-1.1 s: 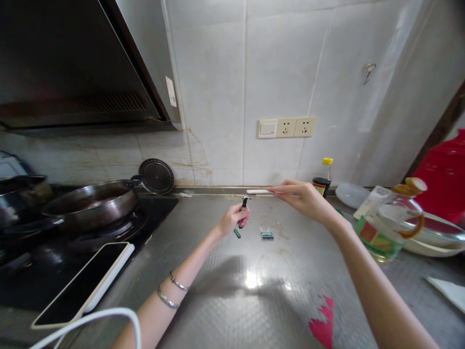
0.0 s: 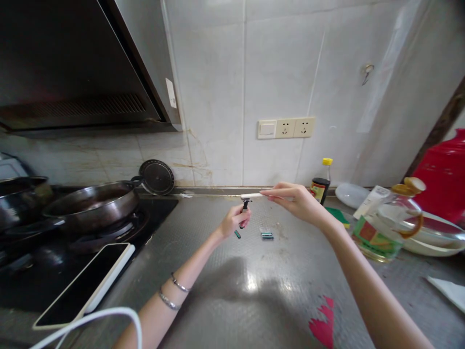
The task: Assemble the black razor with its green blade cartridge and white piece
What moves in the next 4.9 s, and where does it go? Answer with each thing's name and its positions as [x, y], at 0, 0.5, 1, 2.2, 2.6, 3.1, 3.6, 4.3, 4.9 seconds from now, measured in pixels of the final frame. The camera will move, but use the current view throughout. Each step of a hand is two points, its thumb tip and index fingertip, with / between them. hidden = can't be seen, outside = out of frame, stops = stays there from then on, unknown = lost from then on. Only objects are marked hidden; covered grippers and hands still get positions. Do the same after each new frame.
white toothbrush: [267, 196] [265, 189] [262, 193] [264, 192] [264, 189] [261, 220] [262, 228] [259, 233] [254, 241]
left hand: [252, 212]/[246, 217] [254, 206]/[249, 212] [255, 207]/[252, 213] [246, 201]/[243, 206] [248, 204]/[245, 207] [250, 210]/[247, 214] [251, 215]/[248, 219] [254, 215]/[250, 218] [254, 216]/[251, 219]
right hand: [273, 197]/[263, 193] [271, 193]/[261, 187] [268, 196]/[259, 190] [272, 195]/[264, 190] [263, 193]/[258, 192] [257, 210]/[254, 215] [257, 219]/[258, 228] [255, 222]/[257, 234] [252, 222]/[254, 234]

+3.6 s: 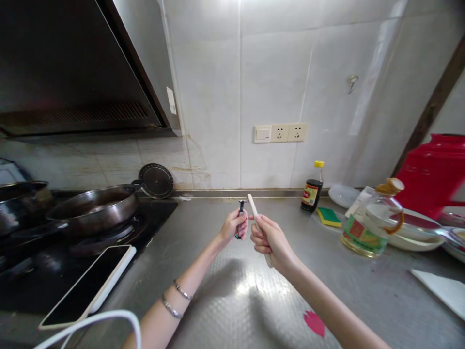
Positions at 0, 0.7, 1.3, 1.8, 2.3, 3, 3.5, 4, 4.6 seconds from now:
white toothbrush: [259, 226] [255, 230] [251, 237] [255, 229] [261, 236] [255, 242] [262, 242] [253, 248] [253, 249]
left hand: [249, 214]/[245, 219] [251, 215]/[248, 218] [252, 216]/[248, 219] [251, 216]/[248, 218] [253, 219]/[243, 226] [254, 217]/[240, 227] [257, 221]/[244, 230] stops
right hand: [254, 218]/[255, 226] [252, 220]/[254, 232] [249, 220]/[252, 232] [249, 219]/[252, 230] [263, 239]/[260, 221] [259, 253]/[253, 230] stops

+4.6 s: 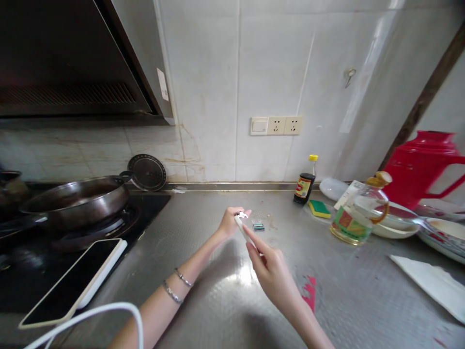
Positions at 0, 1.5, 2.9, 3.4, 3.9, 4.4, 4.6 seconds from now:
black and silver razor handle: [238, 214] [232, 229] [233, 234] [234, 236] [236, 236] stops
white toothbrush: [250, 239] [259, 214] [259, 221] [257, 221] [259, 221] [261, 220] [257, 222]
left hand: [252, 212]/[239, 222] [240, 220]/[238, 227] [238, 222]/[237, 230] [239, 222]/[239, 232] [241, 224]/[240, 233] stops
right hand: [253, 244]/[247, 223] [259, 219]/[253, 212] [252, 222]/[247, 217] stops

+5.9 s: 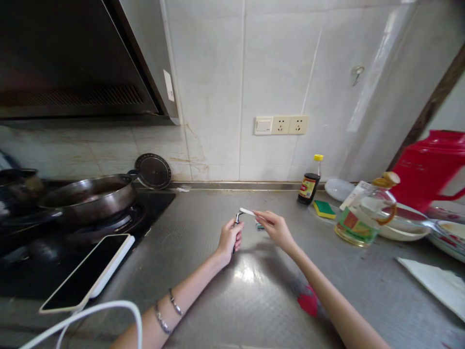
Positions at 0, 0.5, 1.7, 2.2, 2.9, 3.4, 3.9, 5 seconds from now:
white toothbrush: [261, 217] [262, 216] [265, 216] [267, 217] [267, 216] [266, 217] [270, 221] [271, 225]
right hand: [258, 218]/[253, 213] [259, 218]/[254, 212] [263, 217]/[256, 212] [264, 220]/[257, 214] [264, 218]/[258, 212] [263, 218]/[257, 213] [263, 222]/[256, 215] [269, 224]/[261, 219]

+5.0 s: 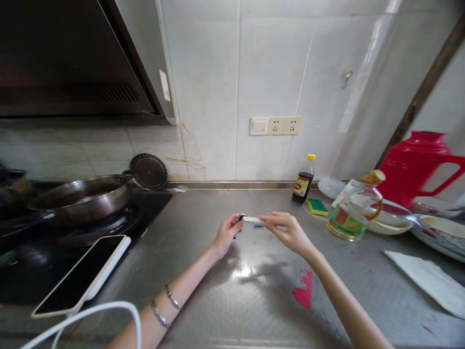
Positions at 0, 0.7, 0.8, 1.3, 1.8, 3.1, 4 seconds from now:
black and silver razor handle: [238, 226] [242, 235] [241, 235] [240, 233] [229, 222] stops
white toothbrush: [267, 222] [268, 213] [266, 216] [268, 214] [267, 220] [247, 240] [249, 239]
left hand: [244, 221]/[246, 221] [250, 226]/[247, 228] [249, 225]/[246, 227] [247, 223]/[245, 226] [233, 212]/[233, 215] [232, 213]/[231, 215] [235, 216]/[234, 219]
right hand: [265, 222]/[258, 217] [262, 215]/[256, 210] [263, 216]/[256, 211] [268, 214]/[262, 209] [266, 221]/[262, 218] [250, 231]/[250, 233] [264, 221]/[261, 221]

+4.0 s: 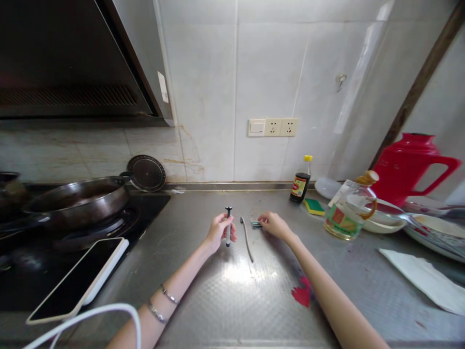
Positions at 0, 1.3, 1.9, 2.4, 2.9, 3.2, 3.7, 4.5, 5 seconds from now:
black and silver razor handle: [228, 226] [228, 223] [228, 226] [225, 225] [226, 224] [235, 226] [245, 233] stops
green blade cartridge: [256, 223] [254, 216] [243, 220] [240, 219] [241, 215] stops
left hand: [234, 217]/[233, 220] [235, 216]/[233, 219] [240, 220]/[237, 224] [237, 217]/[232, 221] [226, 212]/[232, 218] [238, 219]/[239, 219] [252, 229]/[247, 228] stops
right hand: [262, 222]/[259, 222] [257, 218]/[256, 220] [244, 222]/[243, 223] [245, 221]/[241, 219] [246, 216]/[244, 221] [248, 213]/[246, 217] stops

